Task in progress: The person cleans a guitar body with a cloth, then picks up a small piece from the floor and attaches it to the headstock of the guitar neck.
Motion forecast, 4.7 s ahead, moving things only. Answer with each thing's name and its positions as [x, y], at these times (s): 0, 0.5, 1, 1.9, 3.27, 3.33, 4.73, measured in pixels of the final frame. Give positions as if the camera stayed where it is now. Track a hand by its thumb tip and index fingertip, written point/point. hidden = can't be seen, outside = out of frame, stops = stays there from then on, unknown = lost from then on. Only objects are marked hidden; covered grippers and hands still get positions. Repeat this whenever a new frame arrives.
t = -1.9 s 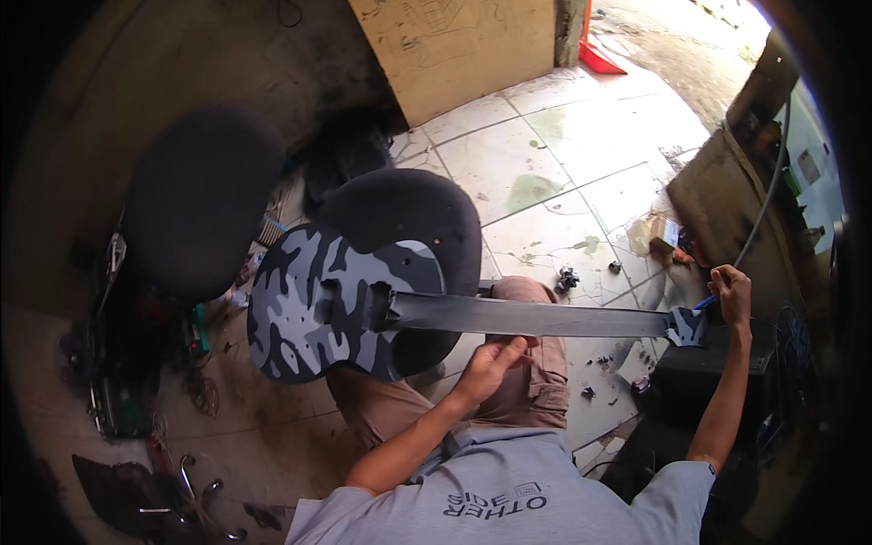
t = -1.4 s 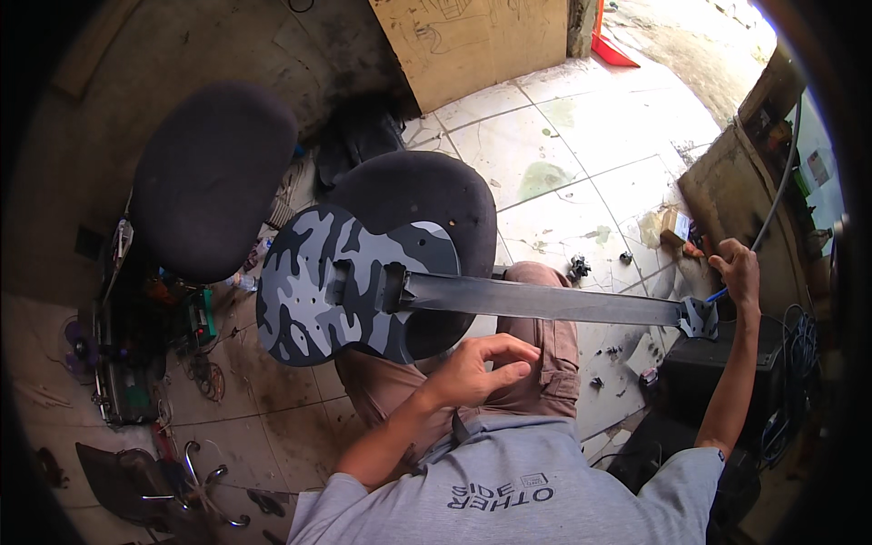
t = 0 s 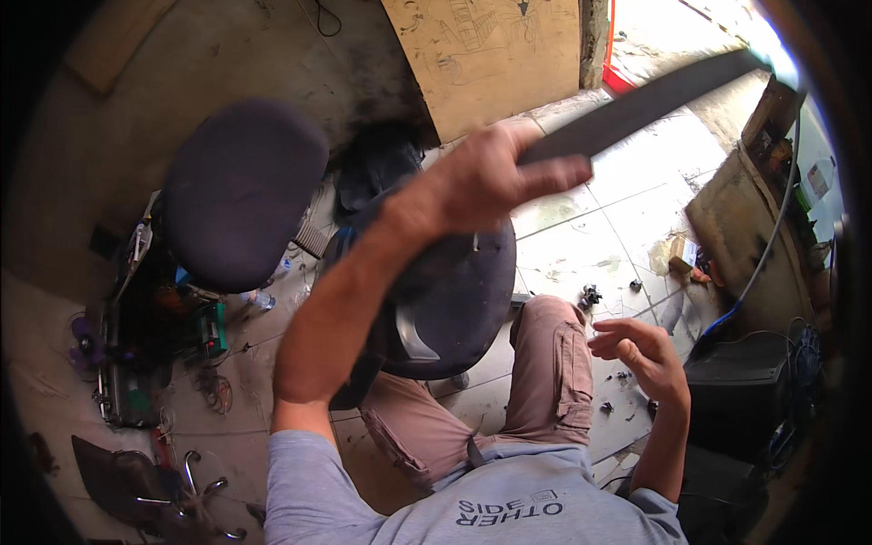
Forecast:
camouflage electric guitar: [443, 252] [191, 200] [225, 234] [224, 251] hidden [74, 110] hidden
right hand: [616, 344]/[596, 327] [525, 328]/[513, 299] [409, 313]/[414, 260] [393, 259]/[390, 224] unknown

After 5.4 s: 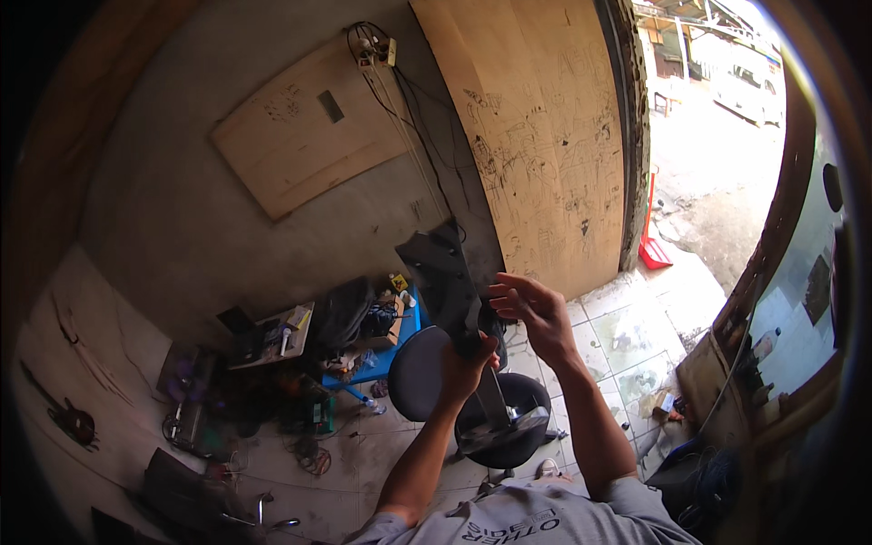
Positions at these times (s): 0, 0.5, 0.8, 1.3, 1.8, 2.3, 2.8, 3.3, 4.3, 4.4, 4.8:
camouflage electric guitar: [493, 405] [485, 401] [489, 408] [489, 402] [471, 397] [476, 409] [480, 416] [483, 418] [485, 418] [487, 417] [495, 410]
thin masking tape strip: hidden hidden hidden [475, 373] [469, 370] [486, 427] [514, 453] [539, 461] [588, 471] [613, 465] [640, 457]
left hand: [496, 340]/[492, 346] [468, 349]/[464, 347] [473, 354]/[468, 344] [477, 355]/[474, 343] [423, 377]/[433, 347] [404, 419]/[419, 384] [409, 452]/[421, 423] [402, 463]/[414, 436] [391, 461]/[407, 440] [391, 458]/[408, 439] [418, 445]/[428, 439]
right hand: [509, 290]/[496, 278] [467, 341]/[467, 328] [457, 344]/[457, 334] [465, 336]/[464, 336] [499, 352]/[494, 362] [538, 413]/[534, 417] [574, 432]/[570, 435] [603, 439]/[600, 441] [653, 449]/[650, 450] [653, 447]/[650, 449] [645, 447]/[646, 444]

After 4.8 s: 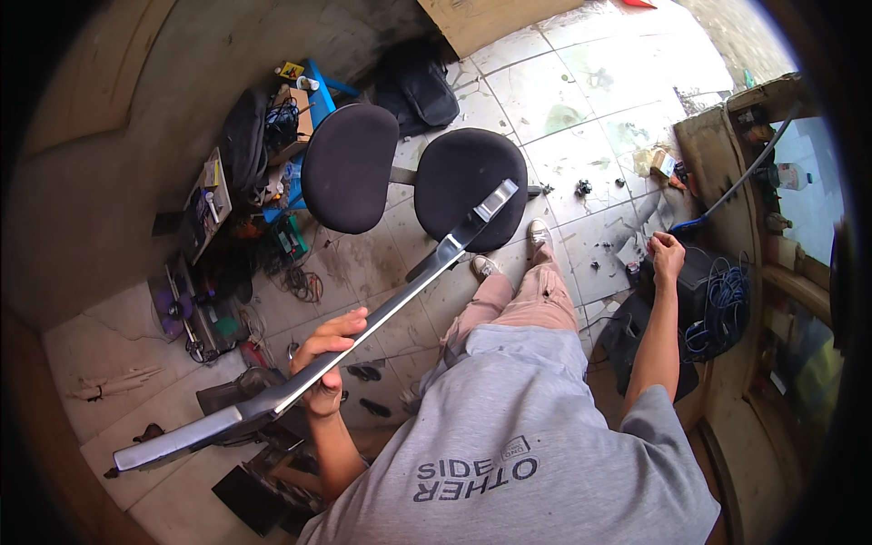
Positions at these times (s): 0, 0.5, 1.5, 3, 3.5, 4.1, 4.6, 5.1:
camouflage electric guitar: [433, 264] [447, 244] [394, 208] [376, 227] [380, 223] [389, 220] [400, 216] [405, 217]
thin masking tape strip: hidden hidden hidden [361, 210] [436, 206] [489, 204] [516, 205] [553, 221]
left hand: [332, 389]/[350, 344] [287, 293]/[303, 281] [242, 260]/[288, 189] [252, 258]/[288, 209] [242, 254]/[277, 206] [235, 261]/[273, 211] [231, 260]/[268, 212] [342, 212]/[333, 213]
right hand: [652, 237]/[652, 232] [659, 242]/[658, 240] [639, 177]/[642, 166] [413, 230]/[417, 225] [518, 218]/[524, 213] [589, 223]/[593, 222] [623, 227]/[623, 227] [646, 239]/[646, 238]

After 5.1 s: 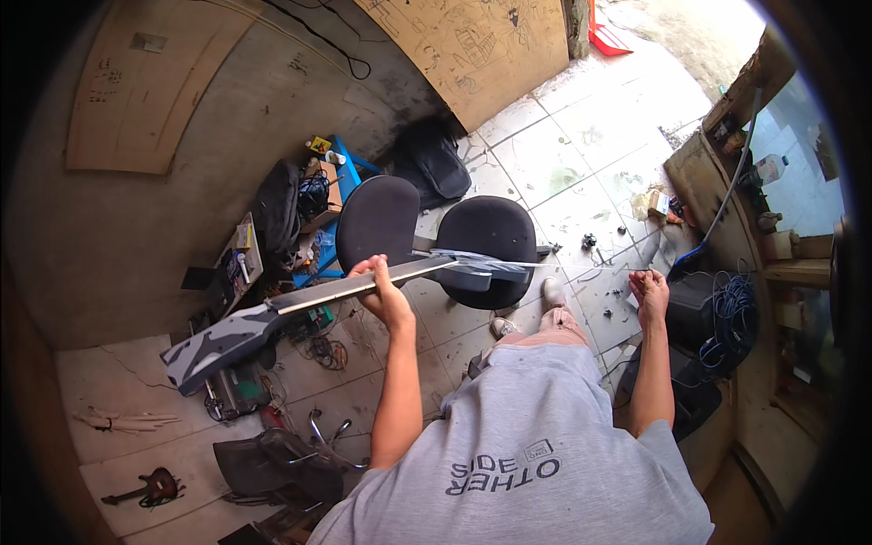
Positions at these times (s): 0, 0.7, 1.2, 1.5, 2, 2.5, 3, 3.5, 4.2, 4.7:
camouflage electric guitar: [429, 266] [430, 279] [442, 264] [454, 260] [459, 251] [458, 251] [472, 254] stops
thin masking tape strip: [559, 267] [634, 234] [606, 269] [606, 269] hidden hidden hidden hidden hidden hidden
thin masking tape strip: hidden hidden hidden hidden [425, 253] [449, 247] [475, 252] stops
left hand: [376, 261]/[368, 263] [366, 294]/[350, 274] [366, 257]/[366, 242] [397, 258]/[398, 248] [408, 218]/[395, 240] [444, 224]/[416, 236] [473, 228]/[443, 236] stops
right hand: [645, 269]/[645, 269] [688, 218]/[685, 215] [668, 240]/[674, 247] [668, 234]/[673, 238] [673, 235]/[671, 232] [619, 222]/[624, 216] [501, 256]/[495, 254] [500, 262]/[491, 258] [499, 260]/[499, 251] [496, 258]/[493, 247]

